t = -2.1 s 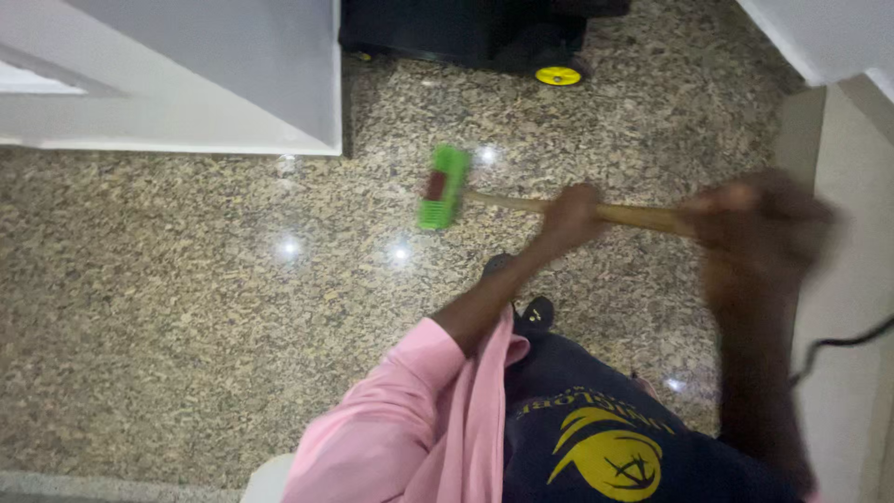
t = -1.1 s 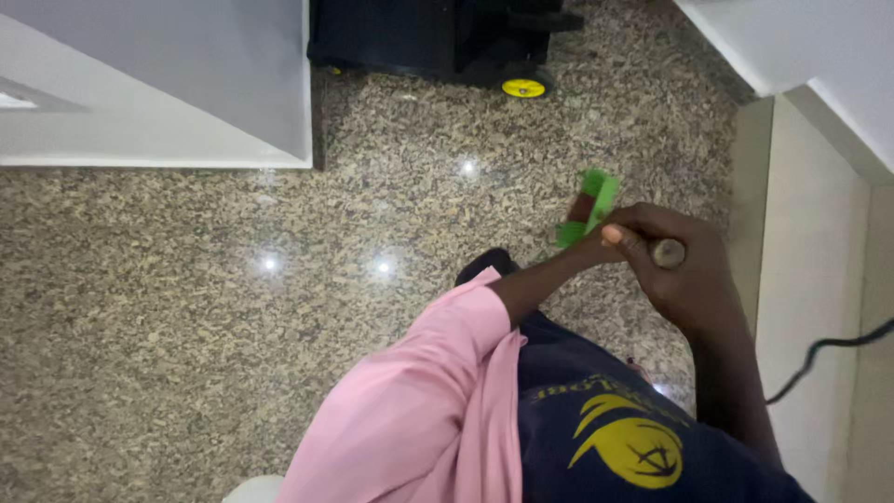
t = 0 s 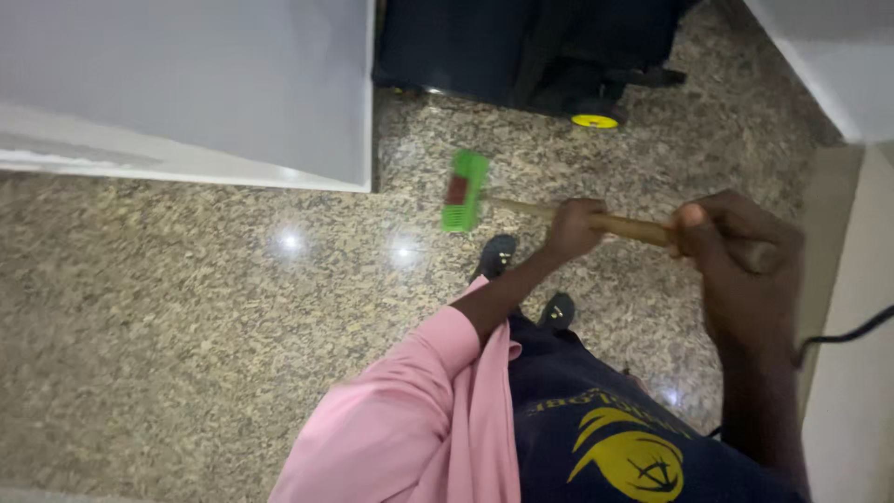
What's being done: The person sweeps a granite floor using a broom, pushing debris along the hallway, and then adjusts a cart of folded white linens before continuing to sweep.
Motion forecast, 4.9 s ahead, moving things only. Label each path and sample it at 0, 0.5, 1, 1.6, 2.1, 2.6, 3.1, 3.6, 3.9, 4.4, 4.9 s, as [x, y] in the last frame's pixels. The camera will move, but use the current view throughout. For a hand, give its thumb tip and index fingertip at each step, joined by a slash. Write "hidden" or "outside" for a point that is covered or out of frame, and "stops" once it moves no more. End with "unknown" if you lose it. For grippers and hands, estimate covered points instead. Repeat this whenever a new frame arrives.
green broom with wooden handle: [534, 210] [561, 188] [553, 182] [771, 284] [658, 269] [847, 309] outside outside outside outside outside
black cart with yellow wheels, loaded with white linens: [524, 53] [524, 53] [524, 53] [524, 53] [524, 53] [524, 53] [524, 53] outside outside outside outside
left hand: [604, 228]/[601, 222] [633, 226]/[632, 206] [590, 224]/[590, 219] [773, 343]/[763, 343] [663, 307]/[659, 300] [828, 359]/[836, 349] outside outside outside outside outside
right hand: [682, 215]/[676, 226] [772, 233]/[755, 240] [730, 230]/[714, 238] outside outside/[886, 388] outside outside outside outside outside outside

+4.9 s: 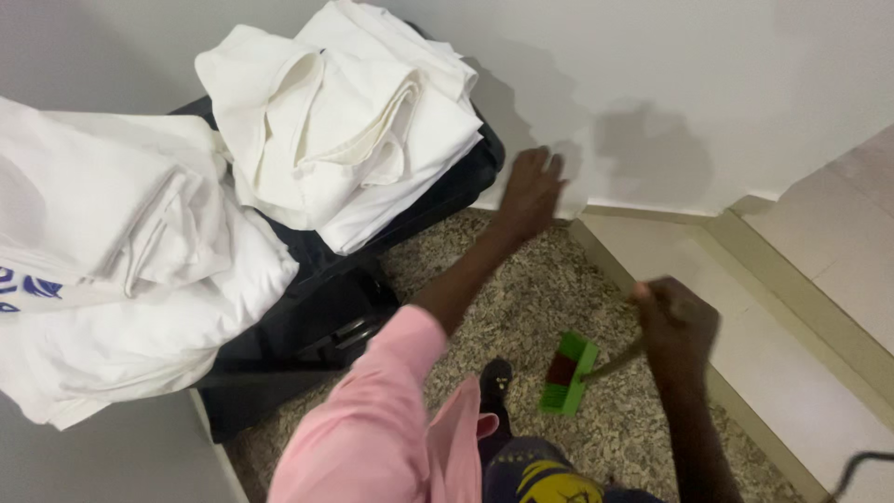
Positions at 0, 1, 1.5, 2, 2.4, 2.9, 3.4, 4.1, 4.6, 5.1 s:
green broom with wooden handle: [612, 365] [628, 418] [689, 461] [755, 394] [834, 372] outside outside outside outside outside
black cart with yellow wheels, loaded with white linens: [307, 272] [308, 290] [325, 299] [335, 326] [402, 289] [492, 353] [597, 463] outside outside outside
left hand: [567, 181]/[558, 155] [524, 199]/[515, 174] [546, 203]/[538, 178] [582, 277]/[567, 243] [600, 275]/[579, 243] [647, 396]/[633, 381] [745, 441]/[718, 430] outside outside outside
right hand: [638, 287]/[633, 299] [658, 347]/[655, 355] [824, 417]/[798, 422] outside outside outside outside outside outside outside

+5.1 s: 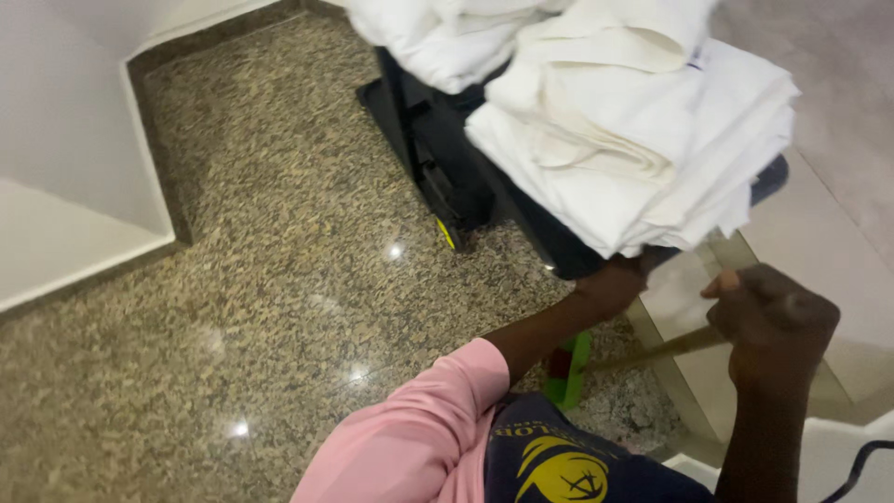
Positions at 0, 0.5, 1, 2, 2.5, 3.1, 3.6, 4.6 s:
green broom with wooden handle: [650, 354] [391, 443] [229, 280] [146, 148] [96, 60] [165, 55] outside outside
black cart with yellow wheels, loaded with white linens: [517, 147] [402, 97] stops
left hand: [642, 285]/[656, 251] [452, 384]/[460, 317] [348, 258]/[333, 250] [245, 153]/[240, 154] [209, 66]/[211, 77] [265, 77]/[263, 71] [255, 8]/[252, 7] outside
right hand: [726, 273]/[717, 287] [397, 360]/[408, 357] [149, 227]/[168, 229] [100, 73]/[112, 83] outside outside outside outside

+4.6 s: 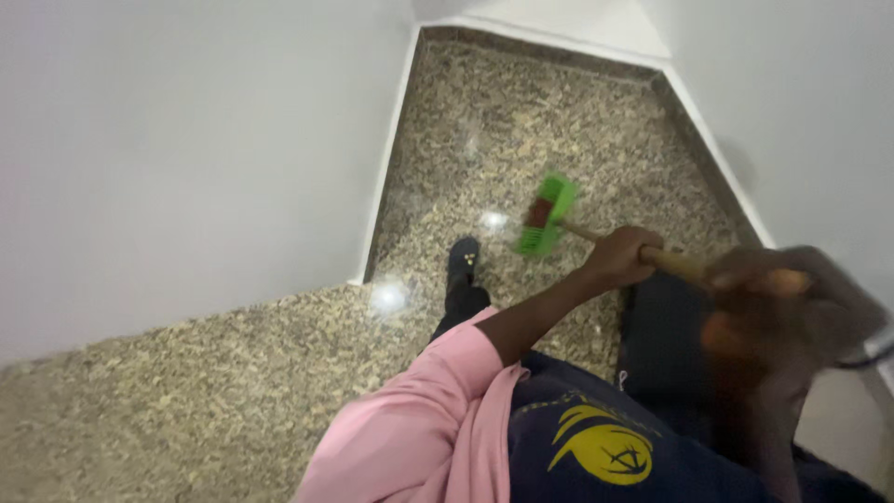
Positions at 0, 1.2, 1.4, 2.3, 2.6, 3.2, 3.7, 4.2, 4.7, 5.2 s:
green broom with wooden handle: [587, 233] [513, 123] [497, 108] [585, 64] [571, 52] outside [666, 6] [766, 69] [780, 115] [870, 192]
left hand: [653, 265]/[657, 253] [607, 165]/[597, 167] [588, 141]/[578, 146] [641, 122]/[636, 121] [615, 124]/[622, 105] [652, 102]/[657, 89] [680, 108]/[688, 101] [736, 195]/[738, 187] [718, 232]/[729, 222] [809, 299]/[791, 288]
right hand: [780, 273]/[730, 295] [722, 76]/[694, 109] [633, 82]/[622, 105] [814, 4]/[796, 37] [751, 20]/[733, 45] outside outside outside outside outside

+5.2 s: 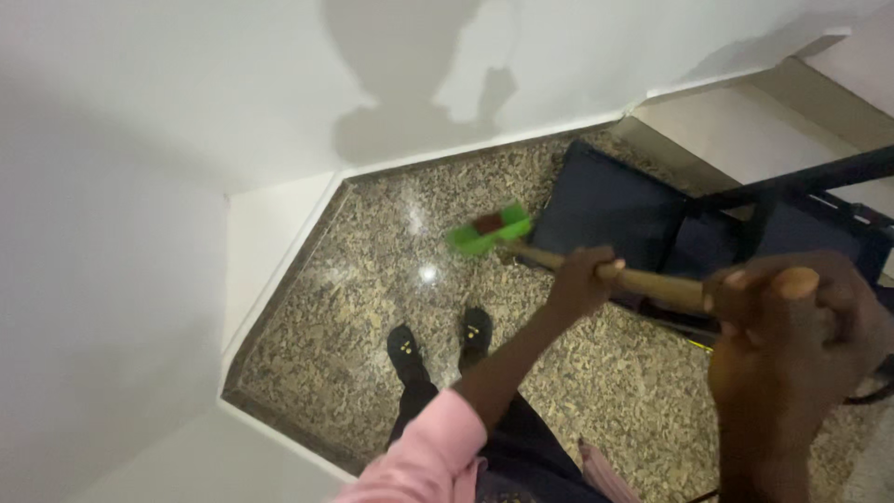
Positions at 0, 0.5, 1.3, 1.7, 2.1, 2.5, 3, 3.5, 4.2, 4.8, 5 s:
green broom with wooden handle: [545, 258] [545, 219] [516, 261] [459, 337] [535, 462] [501, 494] [573, 449] outside [564, 480] outside outside
left hand: [620, 266]/[604, 272] [600, 247]/[587, 249] [521, 249]/[513, 241] [515, 312]/[505, 306] [599, 420]/[593, 419] [576, 463]/[559, 448] [623, 420]/[617, 416] outside [614, 457]/[604, 449] outside [645, 483]/[639, 475]
right hand: [761, 267]/[728, 291] [716, 224]/[683, 264] [582, 291]/[570, 296] [533, 411]/[527, 418] outside outside outside outside outside outside outside

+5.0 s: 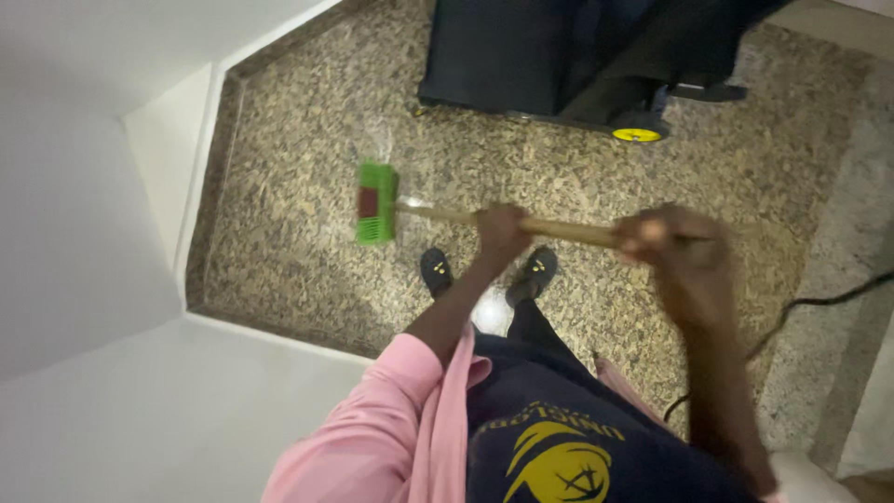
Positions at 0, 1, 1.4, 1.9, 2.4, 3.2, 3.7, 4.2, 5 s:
green broom with wooden handle: [461, 217] [723, 234] [582, 239] [725, 209] [666, 191] outside outside outside outside
left hand: [532, 229]/[524, 223] [759, 285]/[742, 287] [596, 273]/[591, 269] [736, 280]/[725, 269] [661, 239]/[659, 231] outside [893, 220]/[885, 218] outside outside
right hand: [639, 227]/[628, 242] outside [792, 283]/[768, 301] [824, 273]/[808, 291] outside outside outside outside outside

